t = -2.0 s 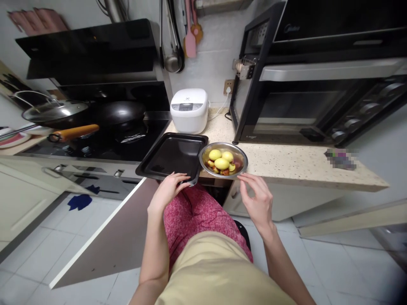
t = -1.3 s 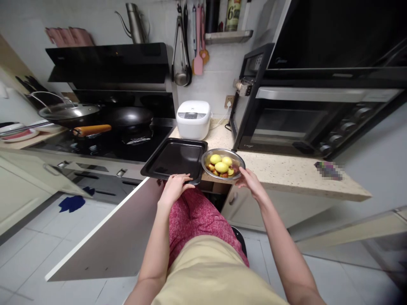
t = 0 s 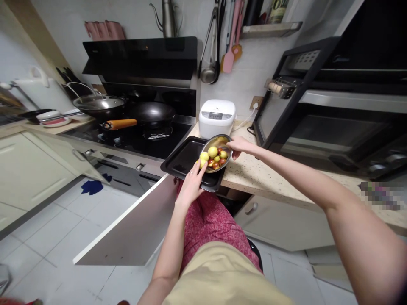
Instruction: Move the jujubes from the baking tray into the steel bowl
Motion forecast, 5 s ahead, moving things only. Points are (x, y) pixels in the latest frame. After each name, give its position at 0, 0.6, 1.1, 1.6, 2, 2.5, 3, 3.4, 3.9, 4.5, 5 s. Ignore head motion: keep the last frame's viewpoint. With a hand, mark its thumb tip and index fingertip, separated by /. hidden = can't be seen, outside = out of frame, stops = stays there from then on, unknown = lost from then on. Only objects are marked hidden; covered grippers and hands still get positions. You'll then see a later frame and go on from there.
steel bowl: (216, 153) (216, 149) (225, 142) (248, 170) (248, 175) stops
red and yellow mottled jujube: hidden hidden (205, 164) (205, 164) (205, 162) (213, 160) (240, 180) (250, 173) stops
red and yellow jujube: hidden hidden (187, 166) (187, 166) (187, 166) (187, 166) (187, 166) (187, 166) (189, 168) (186, 168) (207, 167)
large yellow-green oval fruit: (206, 161) (179, 167) stops
left hand: (204, 187)/(207, 163) (206, 188)/(209, 165) (208, 188)/(209, 165) (208, 177)/(207, 160) (208, 168)/(208, 163) (214, 164)/(216, 157) (244, 183)/(241, 175) (230, 180)/(233, 174) (196, 168)/(197, 164) (189, 170)/(188, 162) (213, 170)/(209, 162)
right hand: (225, 147)/(225, 149) (220, 138)/(222, 142) (238, 136)/(238, 139) (264, 176)/(269, 181) (263, 181)/(264, 184) (283, 174)/(279, 168) (244, 184)/(238, 173) (250, 175)/(246, 174) (247, 175)/(244, 173) (259, 176)/(255, 173) (250, 183)/(243, 177)

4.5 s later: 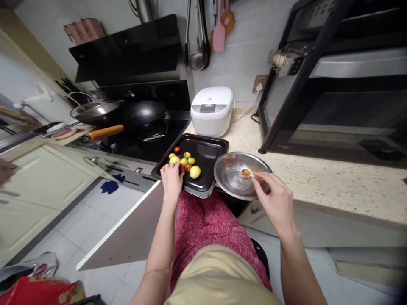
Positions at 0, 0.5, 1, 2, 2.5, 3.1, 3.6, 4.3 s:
red and yellow jujube: (181, 169) (197, 171) (237, 185) (249, 181) stops
reddish brown jujube: (188, 168) (188, 168) (188, 168) (188, 168) (187, 167) (190, 169) (231, 169) (237, 169)
left hand: (182, 172)/(181, 164) (201, 175)/(197, 165) (232, 194)/(230, 181) (236, 199)/(236, 190) (188, 171)/(192, 162) (190, 170)/(195, 165) (235, 174)/(238, 169) (236, 171)/(241, 170)
right hand: (254, 180)/(251, 175) (242, 189)/(234, 182) (238, 191)/(235, 178) (248, 182)/(248, 176) (253, 187)/(251, 183) (255, 188)/(250, 186) (259, 190)/(252, 189) (258, 194)/(251, 194)

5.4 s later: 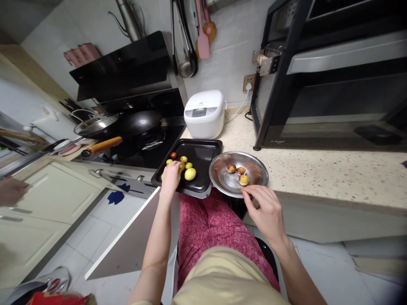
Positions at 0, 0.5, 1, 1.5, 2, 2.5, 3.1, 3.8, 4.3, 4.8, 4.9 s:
yellow-green jujube: (181, 166) (182, 168) (217, 171) (228, 175) (228, 174) (224, 174) stops
green jujube: (189, 165) (189, 165) (189, 165) (189, 165) (189, 165) (186, 167) (183, 168) (218, 176) (232, 180) stops
left hand: (181, 168)/(185, 166) (181, 172)/(186, 166) (220, 175)/(223, 169) (228, 180)/(231, 169) (228, 179)/(229, 170) (184, 167)/(195, 159) (181, 174)/(188, 169) (220, 180)/(222, 173) (230, 185)/(232, 180) (231, 184)/(233, 179) (233, 183)/(235, 177)

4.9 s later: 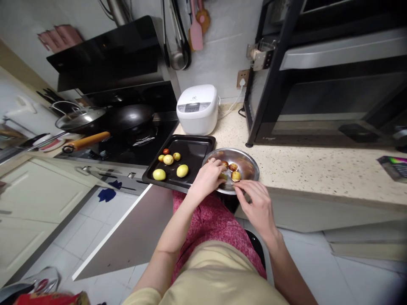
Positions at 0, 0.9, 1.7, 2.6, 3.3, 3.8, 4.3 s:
yellow-green speckled jujube: (177, 157) (177, 157) (211, 171) (229, 179) stops
left hand: (225, 179)/(227, 174) (178, 161)/(181, 155) (212, 177)/(216, 168) (232, 184)/(231, 176) (231, 182)/(228, 173) (163, 160)/(168, 156) (167, 165)/(168, 160)

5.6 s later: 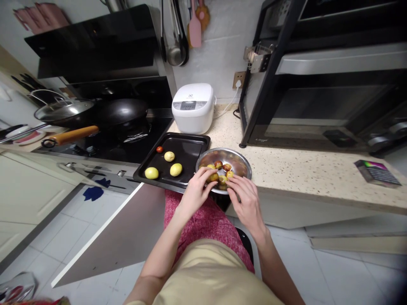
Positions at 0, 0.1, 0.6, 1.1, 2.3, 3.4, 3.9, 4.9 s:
yellow-brown jujube: (214, 177) (214, 177) (214, 178) (216, 170) (215, 176) (221, 171) stops
small red jujube: (159, 149) (159, 149) (159, 149) (159, 149) (159, 149) (167, 143) (222, 170) (227, 172)
left hand: (216, 181)/(221, 172) (216, 181)/(221, 172) (217, 181)/(221, 173) (218, 174)/(223, 168) (219, 172)/(223, 169) (171, 147)/(173, 142) (224, 175)/(228, 171) (226, 179)/(232, 171)

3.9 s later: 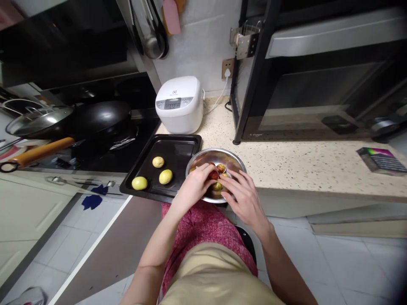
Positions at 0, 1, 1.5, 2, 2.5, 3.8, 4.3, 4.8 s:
small red jujube: (214, 175) (218, 178) (223, 177) (223, 177) hidden (220, 185) (220, 185) hidden
large yellow oval fruit: (165, 176) (165, 176) (165, 176) (165, 176) (165, 176) (166, 176) (174, 178) (203, 191)
left hand: (216, 179)/(220, 175) (218, 184)/(224, 174) (221, 185)/(226, 172) (220, 185)/(226, 172) (223, 187)/(231, 175) (171, 178)/(168, 167) (179, 182)/(176, 169) (200, 200)/(204, 185)
right hand: (221, 191)/(215, 180) (220, 190)/(217, 181) (225, 187)/(223, 172) (223, 190)/(221, 181) (225, 187)/(225, 175) (223, 194)/(217, 183) (221, 193)/(216, 183) (200, 197)/(204, 181)

